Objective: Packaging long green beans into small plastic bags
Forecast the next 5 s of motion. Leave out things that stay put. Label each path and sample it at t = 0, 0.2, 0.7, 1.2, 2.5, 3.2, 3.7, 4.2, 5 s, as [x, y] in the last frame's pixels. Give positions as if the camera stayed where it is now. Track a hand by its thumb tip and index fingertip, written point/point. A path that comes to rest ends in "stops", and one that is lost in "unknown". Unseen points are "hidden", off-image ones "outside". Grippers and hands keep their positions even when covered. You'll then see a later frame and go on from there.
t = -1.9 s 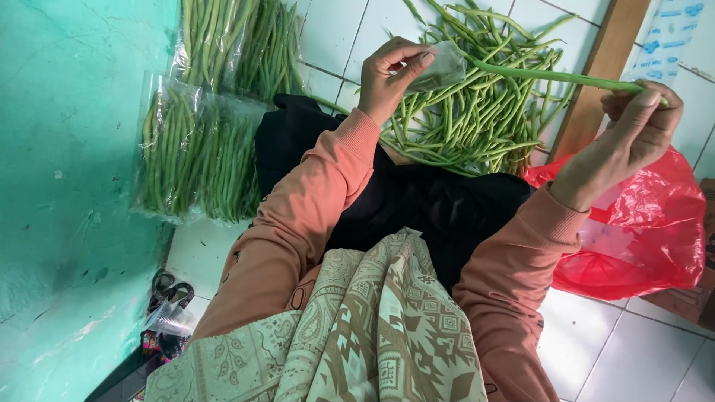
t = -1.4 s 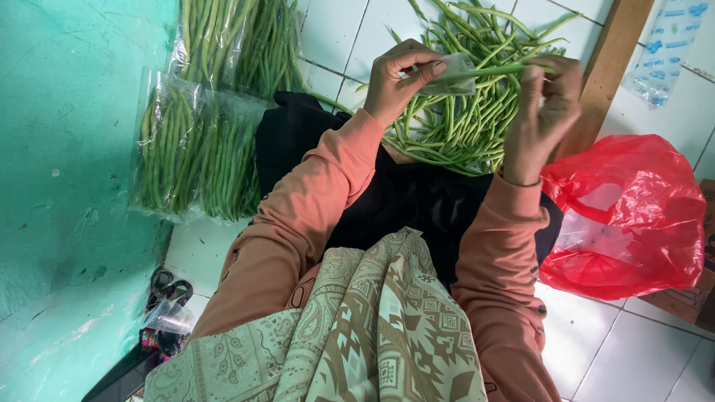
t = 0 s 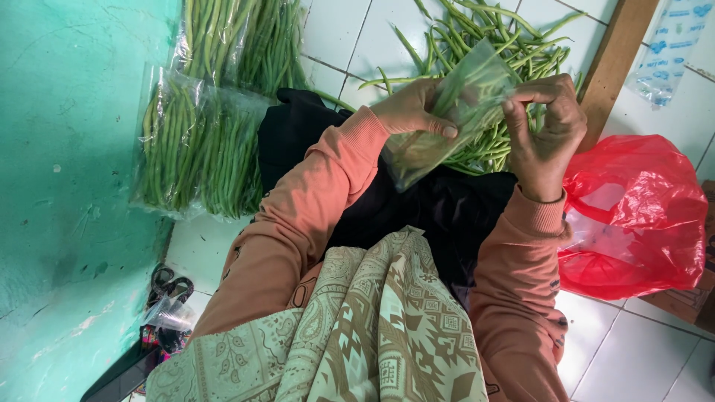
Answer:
clear plastic bag of green beans: [449, 114] [451, 110] [445, 115] [457, 113] [493, 126] [477, 66] [476, 58] [422, 40] [419, 45]
left hand: [454, 136]/[470, 107] [455, 128]/[467, 107] [455, 136]/[455, 119] [458, 133]/[462, 111] [464, 155]/[465, 154] [463, 106]/[470, 93] [462, 95]/[460, 72] [431, 49]/[424, 26] [426, 54]/[420, 32]
right hand: [508, 95]/[512, 102] [500, 111]/[505, 113] [496, 102]/[481, 116] [500, 100]/[518, 105] [525, 79]/[507, 74] [492, 82]/[508, 63] [504, 77]/[521, 59] [476, 92]/[478, 78] [475, 101]/[478, 94]

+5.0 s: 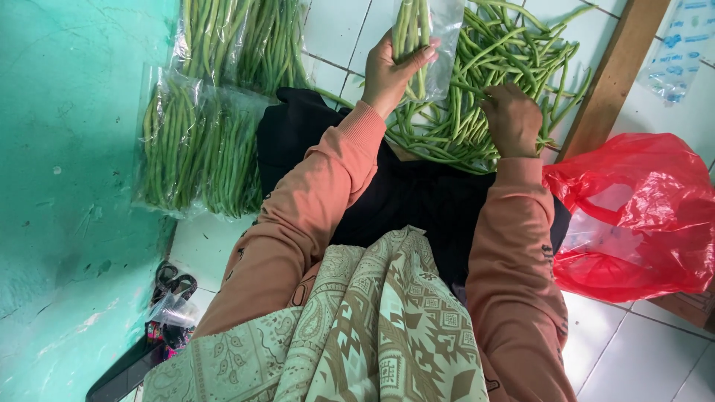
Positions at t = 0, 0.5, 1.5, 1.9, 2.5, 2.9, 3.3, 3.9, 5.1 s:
clear plastic bag of green beans: [423, 42] [429, 43] [489, 77] [489, 90] [479, 82] [472, 78] [473, 76] [447, 45] [449, 49]
long green bean: hidden [506, 163] [585, 121] [647, 88] hidden hidden hidden hidden hidden
left hand: [431, 52]/[425, 29] [436, 61]/[431, 38] [455, 97]/[458, 74] [453, 103]/[460, 80] [463, 106]/[465, 92] [459, 104]/[464, 91] [459, 103]/[459, 95] [449, 74]/[446, 57] [445, 78]/[442, 58]
right hand: [482, 99]/[485, 91] [509, 174]/[511, 157] unknown

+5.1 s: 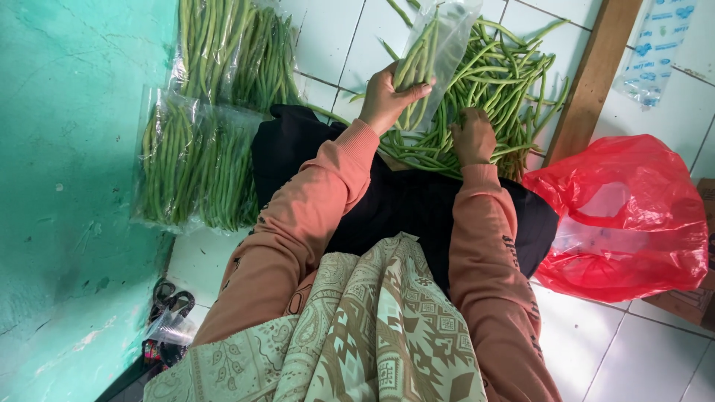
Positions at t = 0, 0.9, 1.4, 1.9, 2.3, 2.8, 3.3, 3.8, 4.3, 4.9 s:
clear plastic bag of green beans: [432, 61] [465, 88] [462, 92] [457, 85] [436, 67] [407, 63] [405, 63] [410, 66] [448, 70] [466, 95]
long green bean: hidden hidden hidden hidden hidden hidden hidden [485, 106] [538, 73] [488, 98]
left hand: [431, 89]/[426, 70] [439, 108]/[439, 88] [441, 110]/[440, 85] [446, 108]/[447, 92] [426, 84]/[429, 74] [418, 73]/[411, 68] [417, 72]/[410, 60] [420, 77]/[411, 65] [435, 96]/[431, 78] [436, 110]/[438, 88]
right hand: [450, 125]/[463, 112] [625, 54]/[631, 37] [495, 84]/[489, 72] [480, 72]/[489, 71] [528, 48]/[524, 31] [453, 115]/[456, 98] [467, 116]/[478, 98] [483, 124]/[487, 112] [568, 89]/[569, 79] [512, 98]/[513, 85]

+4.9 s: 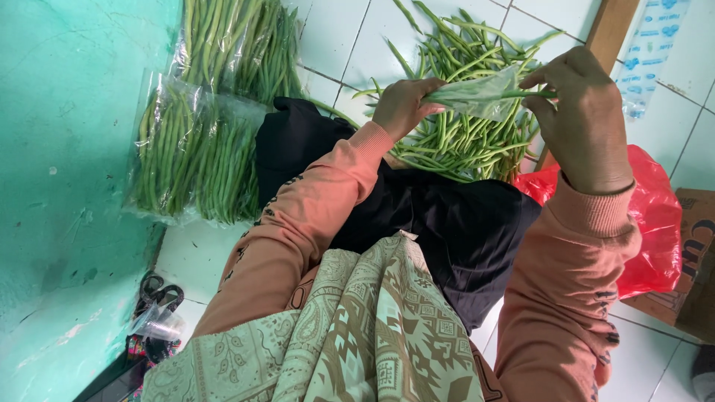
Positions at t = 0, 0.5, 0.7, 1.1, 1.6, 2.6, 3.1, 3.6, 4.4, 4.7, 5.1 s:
clear plastic bag of green beans: [474, 94] [474, 93] [475, 93] [475, 93] [470, 101] [476, 140] [585, 183] [553, 190] [536, 219] [519, 229] [531, 237]
left hand: [444, 107]/[446, 86] [449, 105]/[448, 86] [447, 106]/[448, 86] [449, 107]/[451, 90] [443, 107]/[451, 93] [466, 140]/[472, 137] [546, 213]/[558, 165] [528, 204]/[536, 189] [570, 227]/[556, 219] [552, 189]/[551, 182] [515, 297]/[541, 272]
right hand: [526, 96]/[529, 83] [517, 84]/[524, 73] [514, 77]/[525, 69] [522, 68]/[525, 68] [502, 98]/[510, 90] [454, 179]/[467, 157] [535, 208]/[548, 192] [562, 238]/[588, 218] [524, 232]/[533, 227] [510, 243]/[519, 241] [521, 260]/[524, 256]

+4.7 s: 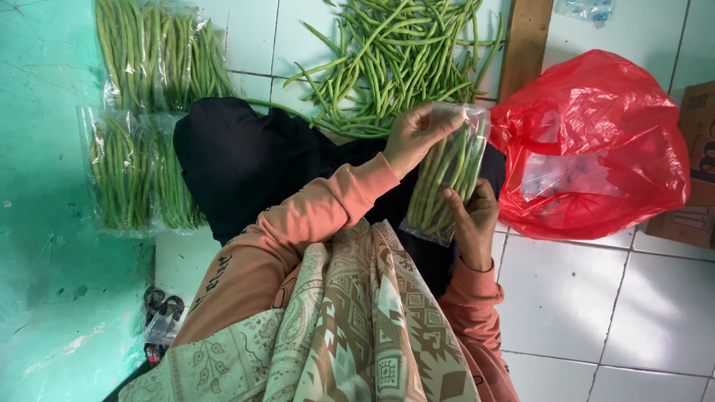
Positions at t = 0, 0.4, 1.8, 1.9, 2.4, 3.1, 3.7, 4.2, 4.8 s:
clear plastic bag of green beans: [447, 173] [473, 180] [458, 196] [459, 196] [455, 201] [439, 150] [433, 130] [427, 141] [426, 142]
left hand: [458, 120]/[460, 114] [460, 246]/[481, 213] [445, 210]/[435, 152] [445, 204]/[435, 146] [453, 214]/[449, 202] [425, 154]/[417, 139] [419, 156]/[420, 124] [441, 174]/[429, 137] [437, 179]/[432, 148]
right hand: [447, 191]/[459, 187] [475, 208]/[482, 204] [513, 152]/[500, 165] [522, 169]/[509, 177] [507, 195]/[510, 194] [433, 195]/[440, 183] [454, 186]/[473, 165] [425, 194]/[440, 188] [435, 195]/[449, 188]

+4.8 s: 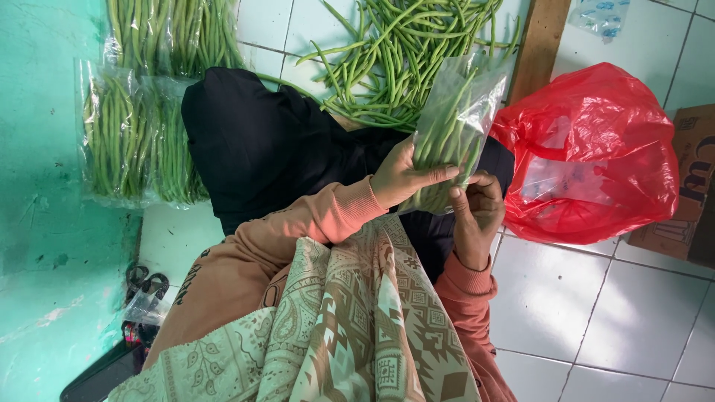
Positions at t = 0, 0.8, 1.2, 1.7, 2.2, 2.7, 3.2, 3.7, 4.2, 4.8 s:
clear plastic bag of green beans: [454, 134] [444, 127] [440, 132] [444, 136] [437, 151] [405, 167] [468, 107] [445, 128] [440, 137] [449, 151]
left hand: [464, 172]/[461, 141] [456, 154]/[448, 135] [446, 148]/[438, 129] [436, 130]/[445, 112] [446, 135]/[449, 108] [375, 53]/[384, 37] [457, 177]/[448, 123] [427, 142]/[438, 118] [441, 150]/[441, 137] [441, 161]/[443, 148]
right hand: [456, 189]/[469, 184] [455, 183]/[456, 181] [437, 186]/[455, 177] [420, 187]/[429, 169] [404, 211]/[408, 198] [392, 222]/[397, 211] [436, 162]/[463, 136] [456, 183]/[477, 158] [444, 189]/[438, 179] [439, 189]/[444, 174]

